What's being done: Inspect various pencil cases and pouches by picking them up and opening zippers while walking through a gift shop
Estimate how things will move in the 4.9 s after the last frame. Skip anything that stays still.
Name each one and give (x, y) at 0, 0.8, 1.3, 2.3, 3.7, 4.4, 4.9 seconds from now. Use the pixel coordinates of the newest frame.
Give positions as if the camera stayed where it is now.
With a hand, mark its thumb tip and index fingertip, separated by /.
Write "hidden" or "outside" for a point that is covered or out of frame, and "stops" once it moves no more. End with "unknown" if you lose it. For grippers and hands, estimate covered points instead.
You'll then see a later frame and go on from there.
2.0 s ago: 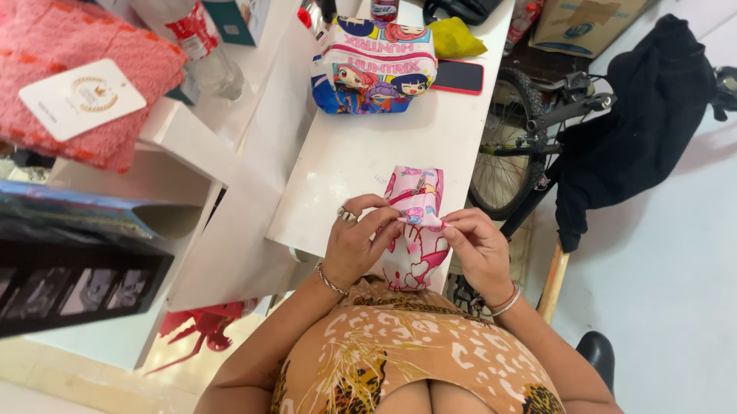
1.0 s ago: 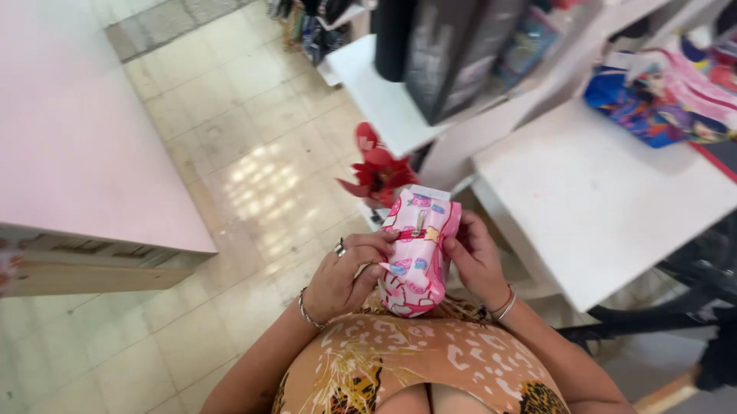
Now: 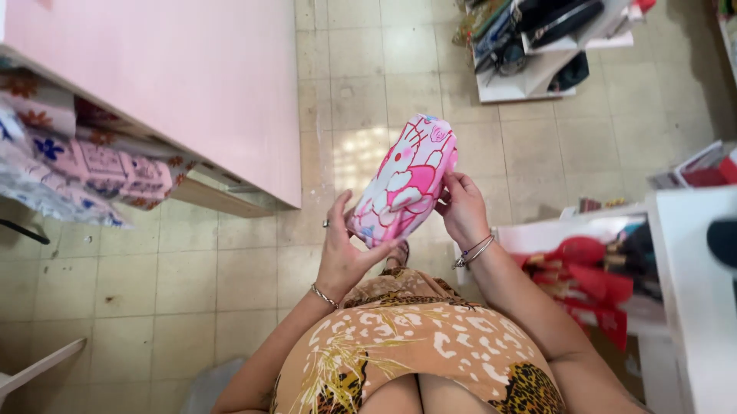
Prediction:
pink Hello Kitty pouch: (404, 182) outside outside outside outside outside outside
left hand: (396, 244)/(348, 191) outside outside outside outside outside outside
right hand: (445, 172)/(445, 179) outside outside outside outside outside outside

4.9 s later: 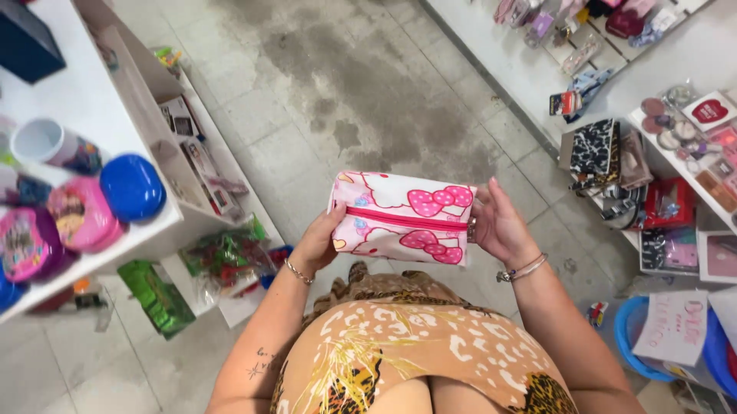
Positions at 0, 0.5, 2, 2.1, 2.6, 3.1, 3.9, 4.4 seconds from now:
pink Hello Kitty pouch: (402, 219) (398, 65) outside outside outside outside outside outside
left hand: (348, 199)/(369, 205) (347, 47)/(374, 57) outside outside outside outside outside outside
right hand: (489, 179)/(462, 188) (439, 57)/(444, 41) outside outside outside outside outside outside

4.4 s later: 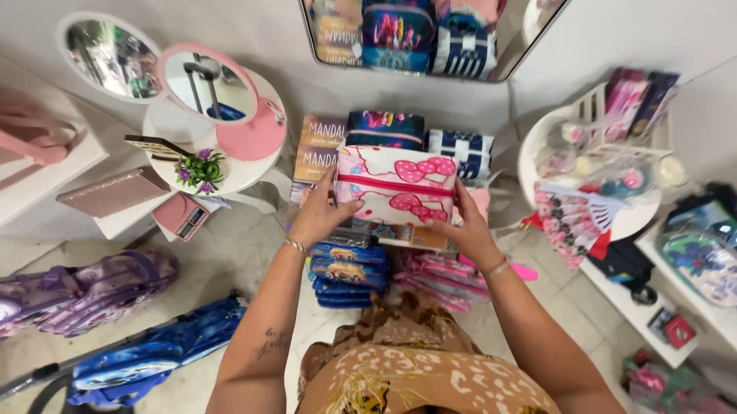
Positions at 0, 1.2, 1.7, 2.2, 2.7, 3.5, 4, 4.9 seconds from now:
pink Hello Kitty pouch: (395, 186) (378, 183) (383, 187) (383, 187) hidden hidden hidden hidden
left hand: (364, 205)/(336, 165) (353, 183)/(331, 173) (448, 232)/(447, 207) outside outside outside outside outside
right hand: (419, 225)/(452, 176) (391, 205)/(419, 180) (474, 280)/(498, 252) outside outside outside outside outside

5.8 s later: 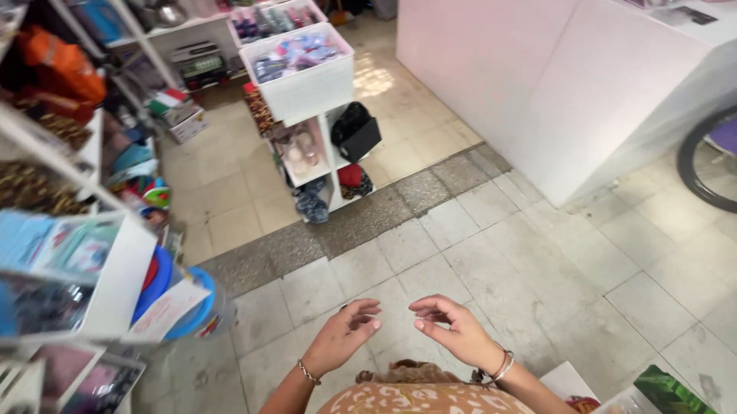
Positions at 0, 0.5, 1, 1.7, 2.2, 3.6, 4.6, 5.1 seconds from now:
left hand: (378, 323)/(379, 305) (441, 165)/(443, 163) (417, 87)/(416, 91) outside/(443, 0) outside outside outside outside
right hand: (418, 324)/(412, 310) (461, 165)/(456, 161) (446, 75)/(442, 73) outside outside outside outside outside

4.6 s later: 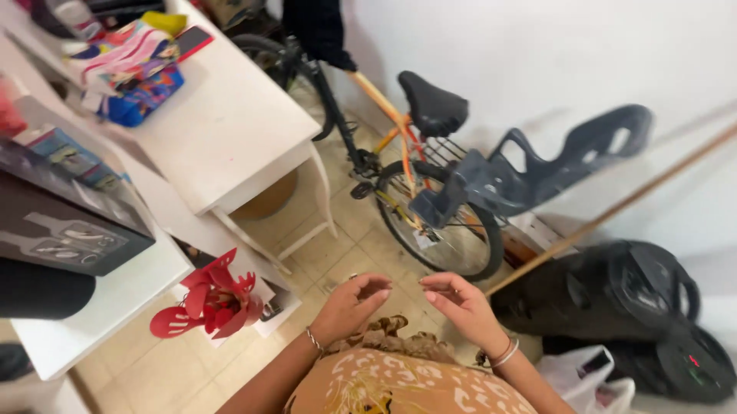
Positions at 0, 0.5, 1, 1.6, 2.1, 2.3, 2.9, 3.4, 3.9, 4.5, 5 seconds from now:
white Huntrix cartoon pouch with pink zipper: (124, 55) (124, 55) (124, 55) (124, 55) (138, 58) (177, 60) (249, 94) (240, 93) (262, 89) (253, 78) (277, 87)
left hand: (387, 292)/(391, 284) (346, 169)/(351, 170) (305, 94)/(303, 96) (166, 70)/(140, 69) (119, 89)/(110, 88) (148, 90)/(133, 87) (211, 127)/(201, 132) (203, 111)/(213, 108) (243, 100)/(248, 100) (222, 70)/(227, 88) (223, 58)/(225, 55)
right hand: (428, 295)/(423, 284) (376, 161)/(369, 156) (349, 83)/(340, 82) (307, 74)/(299, 77) (285, 71)/(279, 75) (279, 71)/(272, 64) (284, 87)/(280, 66) (282, 100)/(281, 82) (263, 88)/(263, 83) (267, 70)/(272, 67) (278, 61)/(283, 63)

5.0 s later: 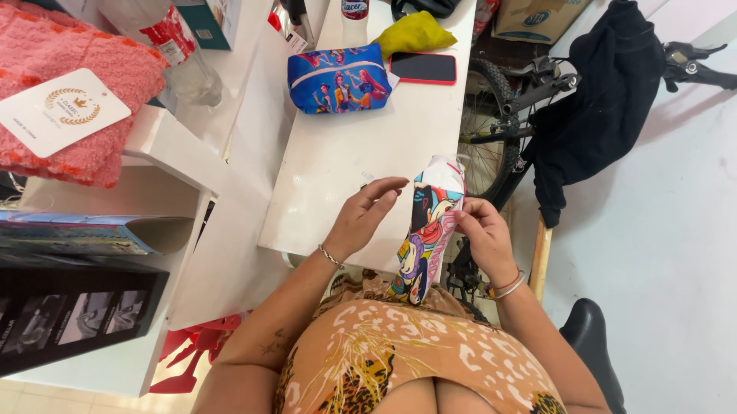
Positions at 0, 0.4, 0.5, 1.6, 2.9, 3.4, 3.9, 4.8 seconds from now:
white Huntrix cartoon pouch with pink zipper: (430, 228) (427, 223) (430, 216) (402, 213) (435, 207) (417, 205) (409, 204) (406, 210)
left hand: (394, 192)/(405, 179) (398, 195)/(409, 181) (411, 218)/(416, 201) (376, 180)/(375, 190) (411, 217)/(410, 213) (401, 189)/(398, 200) (384, 188)/(385, 197) (368, 176)/(370, 183)
right hand: (457, 211)/(461, 216) (454, 205)/(456, 209) (459, 201)/(460, 204) (452, 205)/(459, 196) (478, 193)/(478, 199) (430, 215)/(441, 213) (422, 214)/(432, 212) (436, 214)/(444, 207)

